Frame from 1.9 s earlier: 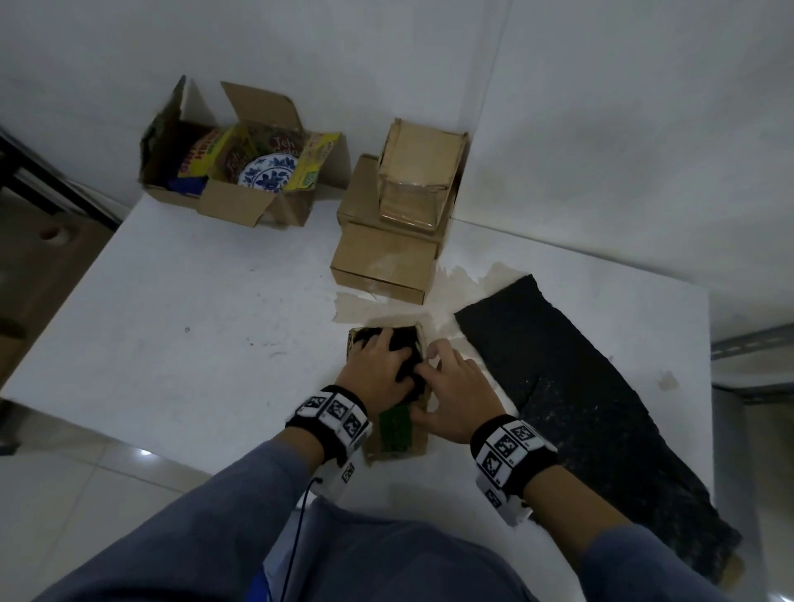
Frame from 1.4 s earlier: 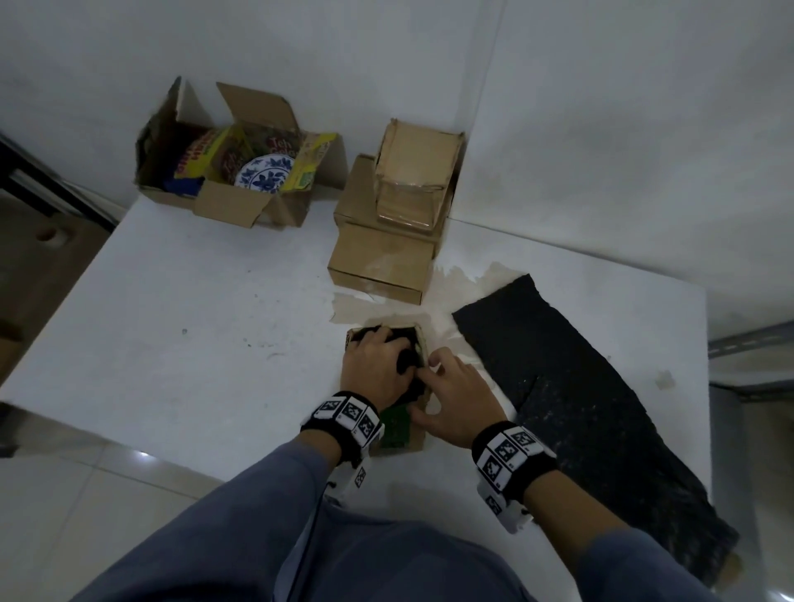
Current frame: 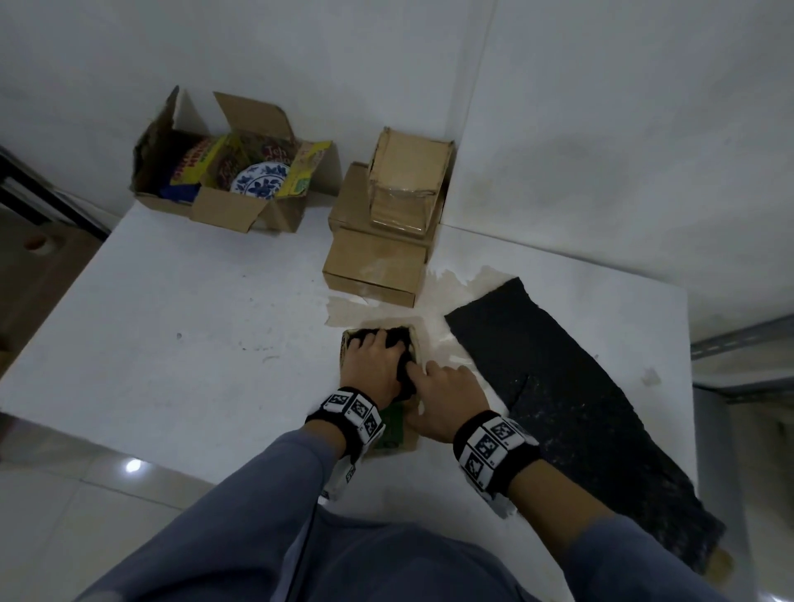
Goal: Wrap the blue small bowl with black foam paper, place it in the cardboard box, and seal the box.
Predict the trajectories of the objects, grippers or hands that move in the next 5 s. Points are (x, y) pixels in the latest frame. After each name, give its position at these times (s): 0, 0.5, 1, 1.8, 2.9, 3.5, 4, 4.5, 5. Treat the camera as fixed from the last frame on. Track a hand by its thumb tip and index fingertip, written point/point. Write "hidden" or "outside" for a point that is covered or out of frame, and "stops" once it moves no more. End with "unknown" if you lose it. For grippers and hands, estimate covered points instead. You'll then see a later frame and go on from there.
left hand: (396, 377)/(398, 348) (404, 355)/(396, 340) (396, 380)/(400, 331) (401, 378)/(400, 337) (398, 377)/(400, 349) (399, 391)/(401, 343) (384, 381)/(387, 342) (390, 380)/(386, 340) (390, 373)/(390, 334)
right hand: (408, 409)/(413, 368) (409, 402)/(417, 374) (403, 406)/(412, 370) (403, 412)/(410, 363) (399, 413)/(407, 363) (410, 380)/(413, 339) (412, 356)/(410, 351) stops

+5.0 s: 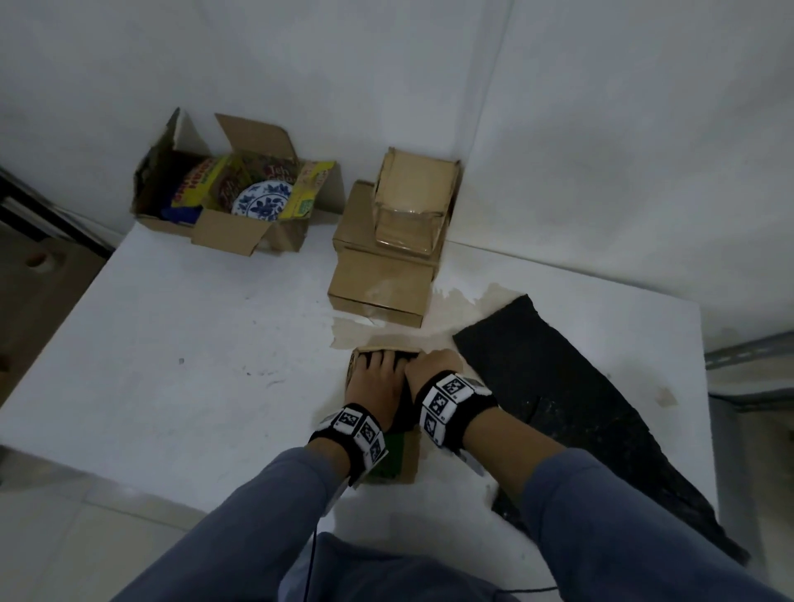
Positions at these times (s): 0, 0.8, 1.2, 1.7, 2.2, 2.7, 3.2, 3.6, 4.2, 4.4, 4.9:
small cardboard box with green label: (385, 410) (385, 408) (387, 412) (397, 404) (387, 406) (397, 399) stops
bowl wrapped in black foam: (392, 382) (392, 381) (399, 387) (401, 404) (404, 403) (414, 400) (414, 399) (415, 400) (417, 402) (416, 402) (410, 399)
left hand: (398, 399)/(398, 358) (410, 410)/(405, 359) (399, 413)/(405, 373) (346, 429)/(347, 418) (392, 430)/(395, 415) (422, 429)/(402, 379) (420, 420)/(395, 373) (421, 422)/(402, 381) (419, 424)/(409, 381) (419, 424)/(406, 378) (419, 424)/(399, 375)
right hand: (420, 378)/(420, 378) (426, 383)/(424, 373) (432, 390)/(431, 376) (407, 463)/(423, 436) (405, 424)/(431, 403) (431, 436)/(446, 410) (434, 448)/(446, 420) (429, 440)/(442, 409) (427, 446)/(444, 407) (429, 448)/(444, 415) (440, 433)/(449, 418)

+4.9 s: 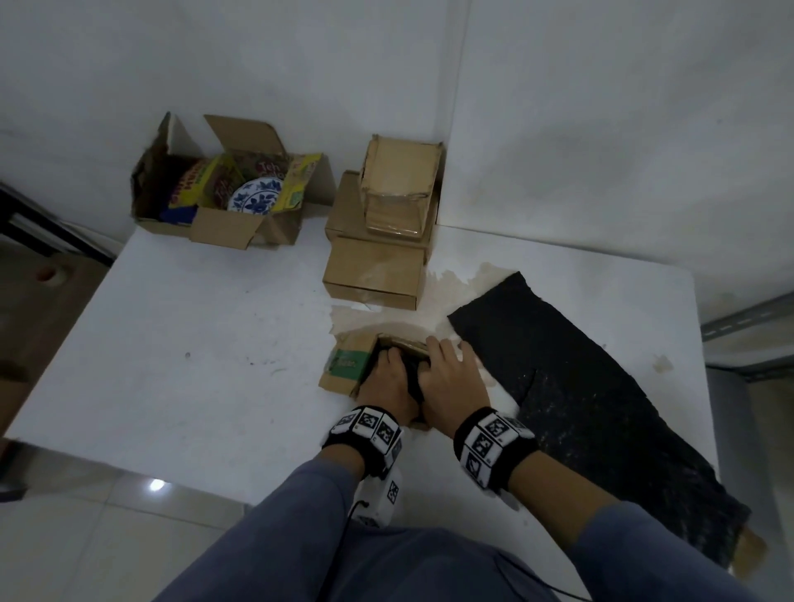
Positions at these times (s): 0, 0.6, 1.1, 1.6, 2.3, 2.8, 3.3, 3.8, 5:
bowl wrapped in black foam: (407, 376) (410, 377) (409, 374) (408, 380) (409, 378) (408, 374) (411, 379) (394, 384) (396, 410)
left hand: (417, 399)/(396, 355) (422, 409)/(389, 351) (421, 407)/(388, 347) (415, 408)/(389, 343) (417, 402)/(396, 354) (430, 382)/(393, 346) (420, 389)/(405, 356) (334, 356)/(291, 358) (372, 388)/(375, 376)
right hand: (437, 405)/(445, 391) (424, 397)/(436, 368) (420, 394)/(432, 360) (423, 399)/(438, 378) (414, 407)/(437, 375) (432, 407)/(437, 379) (421, 418)/(437, 378) (413, 391)/(423, 370) (420, 381)/(432, 386)

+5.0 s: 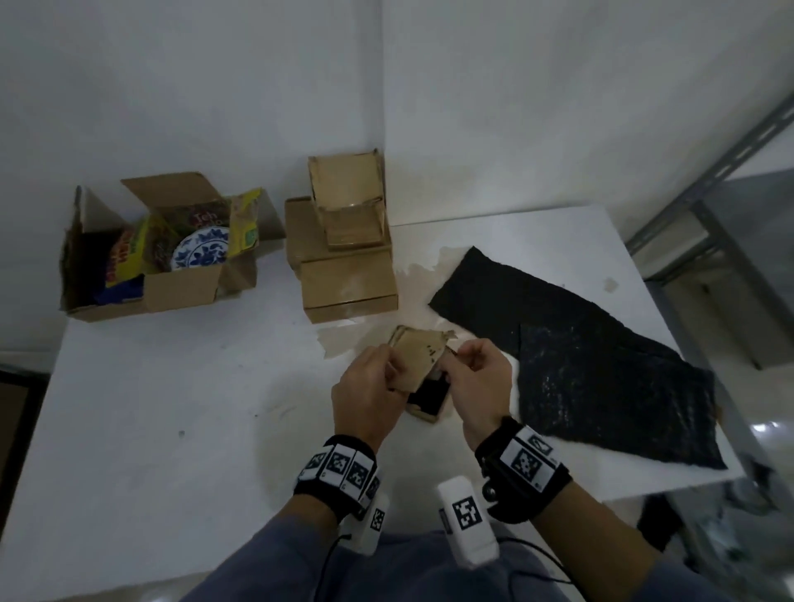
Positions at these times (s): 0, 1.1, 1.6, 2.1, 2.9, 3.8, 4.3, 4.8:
small cardboard box with green label: (421, 370) (437, 377) (445, 384) (440, 387) (438, 382) (405, 380) (363, 252) (361, 252)
bowl wrapped in black foam: (429, 395) (438, 413) hidden hidden hidden hidden hidden hidden
left hand: (396, 385)/(397, 372) (431, 396)/(441, 337) (437, 431)/(467, 350) (449, 428)/(459, 353) (458, 425)/(451, 345) (401, 429)/(399, 338) (351, 294)/(366, 242) (328, 269)/(324, 260)
right hand: (442, 359)/(457, 359) (484, 375)/(478, 381) (482, 395)/(483, 400) (472, 389)/(468, 394) (484, 380)/(473, 377) (428, 372)/(430, 358) (377, 262)/(389, 239) (384, 257)/(397, 241)

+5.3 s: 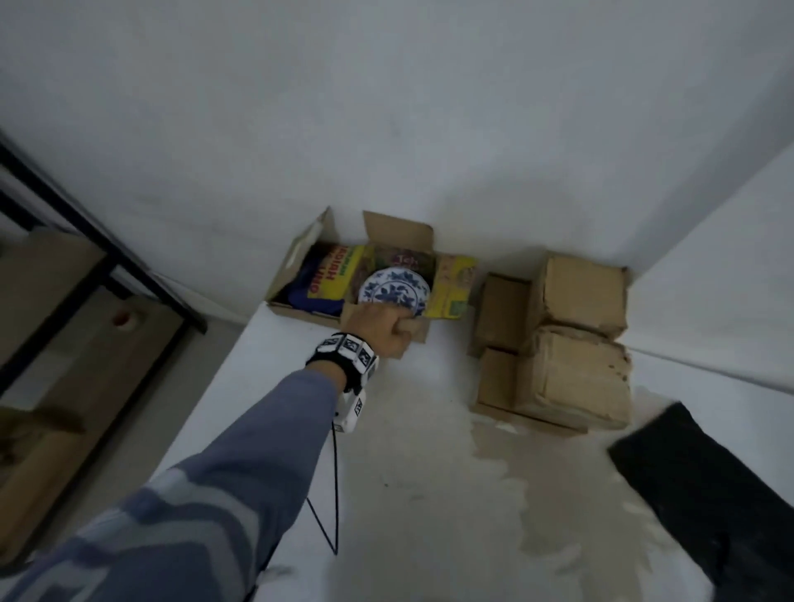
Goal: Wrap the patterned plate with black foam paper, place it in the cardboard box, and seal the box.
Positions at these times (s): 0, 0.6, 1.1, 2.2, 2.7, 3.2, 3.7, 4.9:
black foam sheet: (759, 565) (759, 565) (759, 565) outside (604, 599) (477, 506) (501, 497) (496, 477)

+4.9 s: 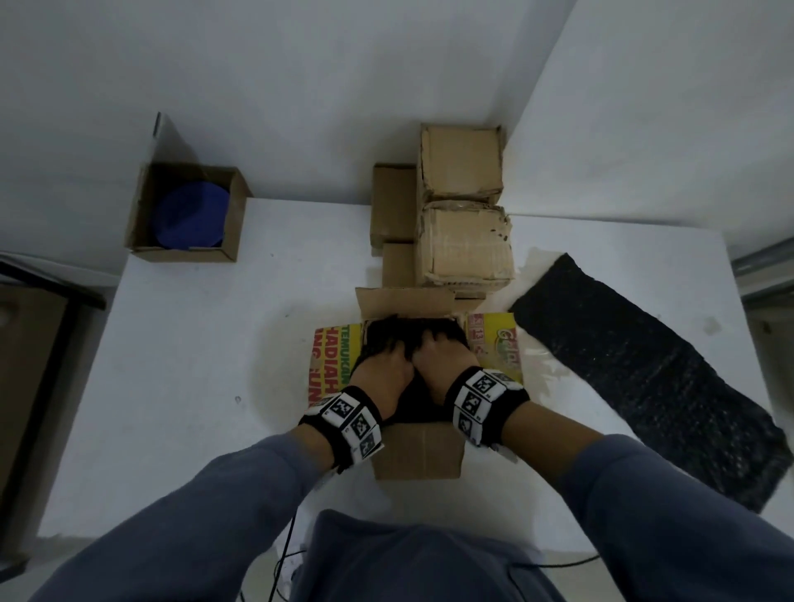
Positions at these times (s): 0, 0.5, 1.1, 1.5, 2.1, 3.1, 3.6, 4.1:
cardboard box with yellow flaps: (416, 376) (422, 392) (421, 430) (428, 424) stops
black foam sheet: (416, 360) (418, 381) (421, 405) (426, 404) stops
left hand: (395, 379)/(404, 354) (378, 412)/(395, 421) (398, 459)/(408, 440) (410, 449)/(423, 383) (417, 433)/(413, 373) (412, 423)/(405, 379) (416, 428)/(406, 370) (415, 429)/(403, 374)
right hand: (429, 362)/(425, 346) (444, 421)/(456, 413) (443, 471)/(447, 460) (434, 427)/(443, 431) (440, 431)/(441, 427) (437, 420)/(442, 407) (427, 419)/(434, 411) (440, 419)/(445, 409)

